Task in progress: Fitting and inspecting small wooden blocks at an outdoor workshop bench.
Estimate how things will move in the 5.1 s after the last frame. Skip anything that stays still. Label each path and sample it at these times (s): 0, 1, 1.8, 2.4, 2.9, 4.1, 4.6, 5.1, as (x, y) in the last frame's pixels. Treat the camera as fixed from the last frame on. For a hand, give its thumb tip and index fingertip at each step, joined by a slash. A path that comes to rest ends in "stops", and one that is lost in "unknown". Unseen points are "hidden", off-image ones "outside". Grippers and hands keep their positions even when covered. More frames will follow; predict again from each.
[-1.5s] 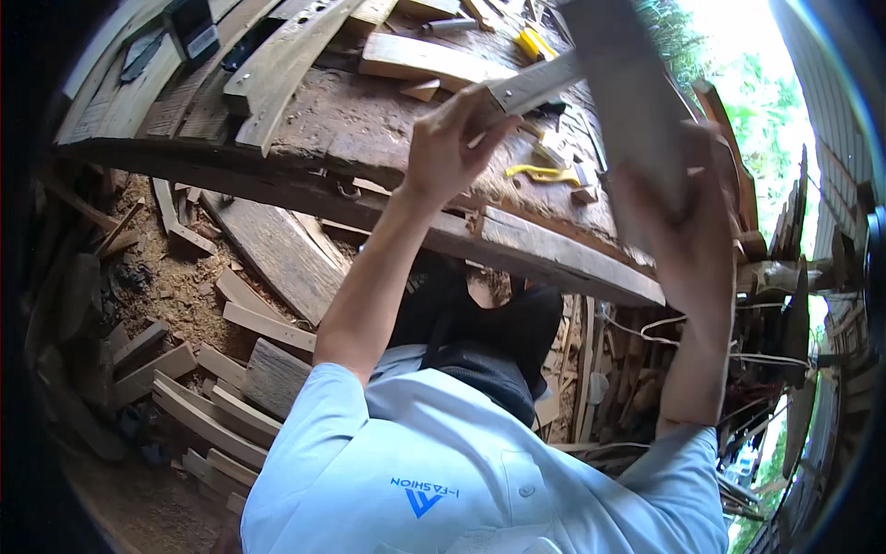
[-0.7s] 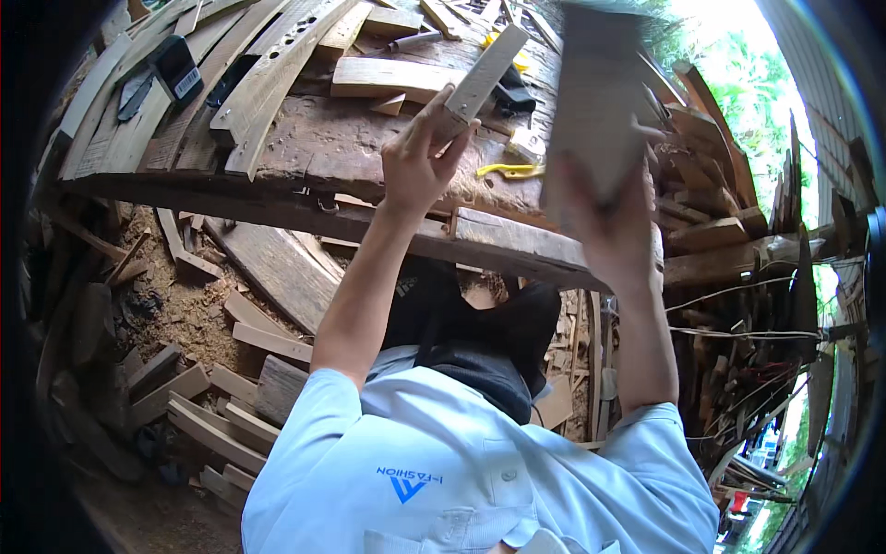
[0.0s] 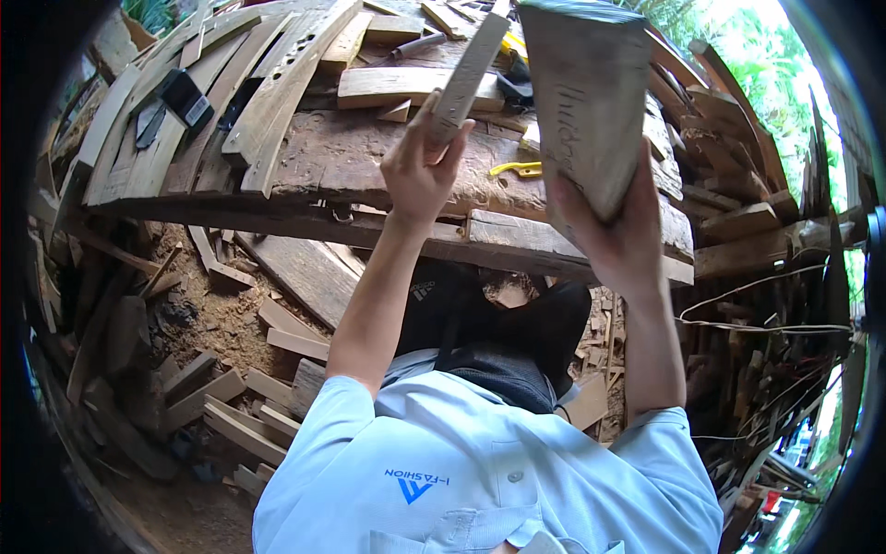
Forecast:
L-shaped wooden joint piece: (465, 80) (454, 99) (469, 115) (416, 129) (423, 133) (474, 117) (478, 109) (475, 119)
wooden block with handwriting: (588, 111) (492, 139) (536, 158) (531, 143) (525, 147) (559, 114) (559, 108) (547, 117)
left hand: (467, 129)/(436, 97) (428, 114)/(438, 86) (448, 116)/(458, 91) (405, 144)/(404, 123) (423, 159)/(419, 137) (458, 115)/(450, 88) (462, 115)/(452, 88) (467, 116)/(451, 90)
right hand: (553, 189)/(588, 140) (500, 153)/(483, 127) (541, 175)/(531, 149) (445, 177)/(471, 116) (445, 182)/(466, 141) (577, 150)/(594, 135) (569, 142)/(584, 121) (565, 128)/(576, 118)

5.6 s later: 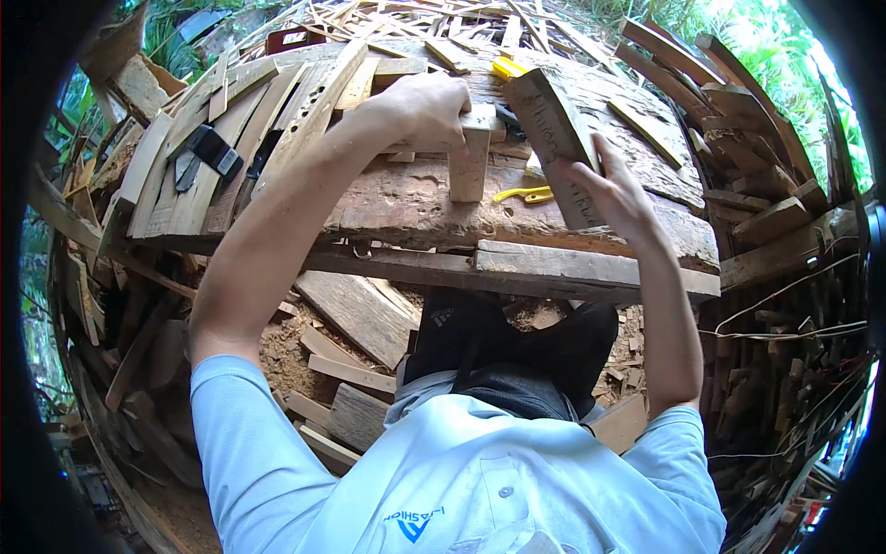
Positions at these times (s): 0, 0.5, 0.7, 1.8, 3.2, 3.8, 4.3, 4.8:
L-shaped wooden joint piece: (471, 145) (485, 155) (485, 155) (460, 132) (461, 160) (464, 160) (465, 163) (460, 133)
wooden block with handwriting: (558, 145) (536, 118) (527, 113) (596, 141) (549, 148) (589, 125) (604, 130) (632, 181)
left hand: (459, 152)/(451, 125) (475, 160)/(474, 122) (467, 145)/(454, 105) (480, 158)/(475, 138) (505, 174)/(484, 146) (502, 171)/(484, 145) (499, 173)/(480, 143) (492, 152)/(481, 134)
right hand: (564, 160)/(574, 140) (527, 137)/(522, 111) (518, 138)/(522, 107) (584, 176)/(604, 151) (577, 144)/(584, 133) (581, 129)/(593, 114) (580, 140)/(601, 120) (624, 177)/(649, 167)

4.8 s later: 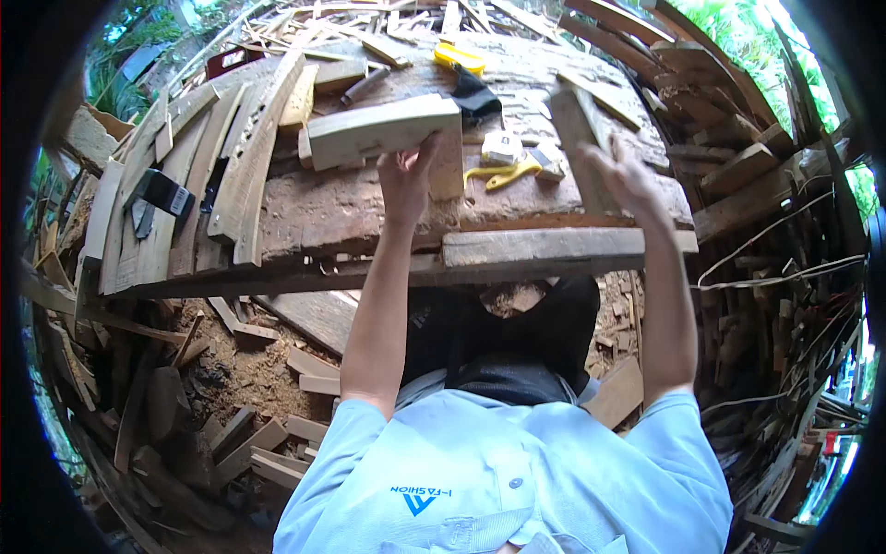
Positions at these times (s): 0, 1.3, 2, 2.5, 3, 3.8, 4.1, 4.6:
L-shaped wooden joint piece: (401, 132) (482, 151) (494, 194) (451, 157) (445, 160) (344, 156) (325, 150) (412, 157)
left hand: (437, 145)/(424, 129) (467, 217)/(443, 190) (442, 238)/(427, 207) (418, 216)/(415, 194) (421, 215)/(423, 189) (331, 184)/(346, 184) (302, 168)/(341, 174) (390, 174)/(395, 166)
right hand: (579, 148)/(602, 133) (481, 169)/(493, 129) (520, 142)/(518, 130) (464, 168)/(453, 165) (464, 177)/(452, 175) (446, 145)/(447, 146) (451, 147)/(445, 148) (518, 109)/(506, 108)

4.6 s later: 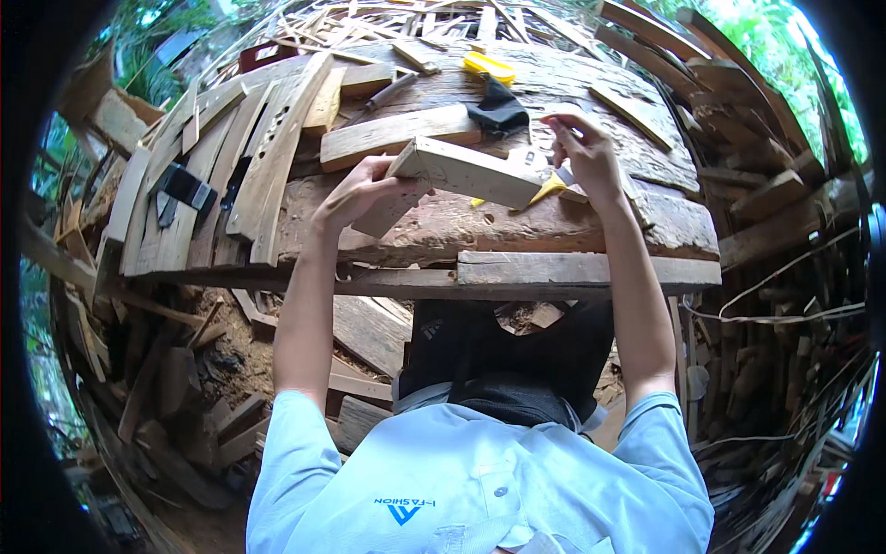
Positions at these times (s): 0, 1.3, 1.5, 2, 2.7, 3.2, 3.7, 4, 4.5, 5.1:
L-shaped wooden joint piece: (438, 169) (412, 139) (410, 141) (404, 143) (403, 138) (405, 144) (392, 169) (392, 167) (389, 163) (393, 177)
left hand: (414, 185)/(420, 176) (423, 187)/(388, 167) (423, 186)/(386, 168) (423, 186)/(383, 164) (426, 192)/(386, 167) (426, 194)/(386, 171) (411, 190)/(386, 164) (406, 185)/(385, 158) (401, 181)/(385, 152) (399, 170)/(388, 141)
right hand: (550, 125)/(538, 123) (440, 161)/(426, 149) (421, 161)/(410, 150) (425, 174)/(407, 162) (412, 174)/(397, 165) (408, 164)/(403, 154) (390, 150)/(389, 143) (384, 145)/(382, 137) (391, 145)/(388, 138) (390, 149)/(384, 140)

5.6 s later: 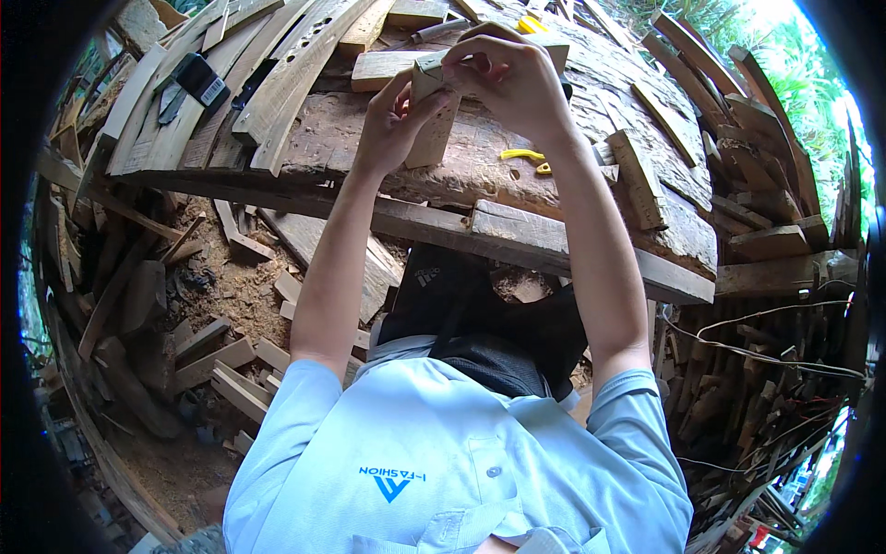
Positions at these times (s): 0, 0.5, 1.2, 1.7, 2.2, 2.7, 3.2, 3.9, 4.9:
L-shaped wooden joint piece: (432, 108) (434, 108) (434, 104) (439, 91) (433, 94) (433, 102) (429, 123) (429, 122) (432, 115)
small thin metal nail: hidden hidden hidden (433, 57) (426, 67) (421, 73) (420, 75) stops
left hand: (443, 98)/(438, 70) (443, 98)/(438, 71) (441, 98)/(435, 70) (446, 104)/(439, 75) (446, 109)/(438, 78) (444, 111)/(437, 84) (435, 95)/(415, 60) (434, 97)/(415, 66) (437, 96)/(423, 67)
right hand: (452, 70)/(448, 62) (452, 69)/(454, 62) (448, 71)/(450, 62) (441, 51)/(438, 44) (432, 57)/(427, 51) (426, 63)/(425, 55) (426, 71)/(428, 65) (430, 73)/(430, 69) (431, 75)/(438, 69)

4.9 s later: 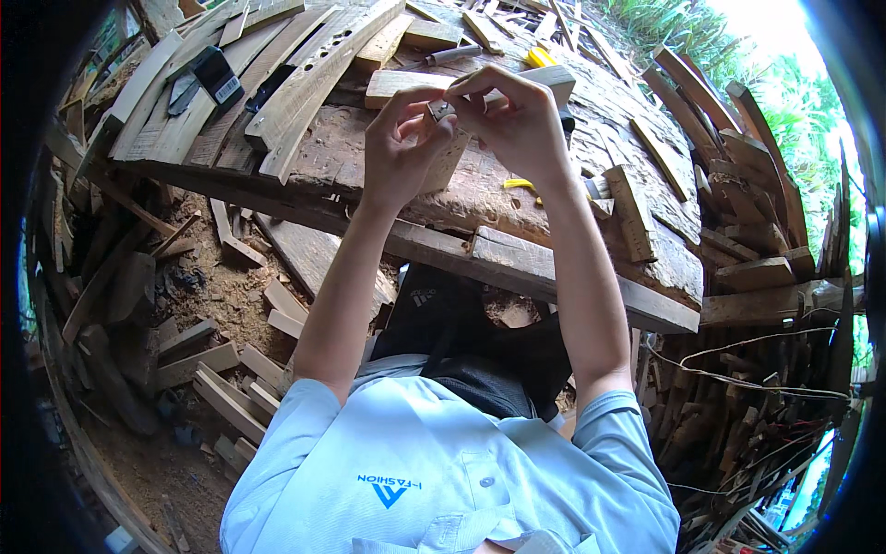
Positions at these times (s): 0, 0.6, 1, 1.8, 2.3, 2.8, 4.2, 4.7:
L-shaped wooden joint piece: (446, 141) (448, 127) (455, 137) (490, 92) (464, 131) (461, 148) (465, 152) (466, 157)
small thin metal nail: (443, 108) (448, 107) (452, 111) (461, 119) hidden hidden hidden hidden
left hand: (452, 123)/(442, 94) (458, 129)/(436, 89) (453, 118)/(433, 95) (475, 142)/(469, 90) (454, 137)/(481, 113) (459, 151)/(463, 117) (473, 140)/(475, 114) (478, 130)/(481, 118)
right hand: (451, 104)/(457, 98) (456, 102)/(458, 95) (450, 107)/(452, 98) (471, 112)/(467, 101) (511, 123)/(506, 111) (497, 133)/(497, 118) stops

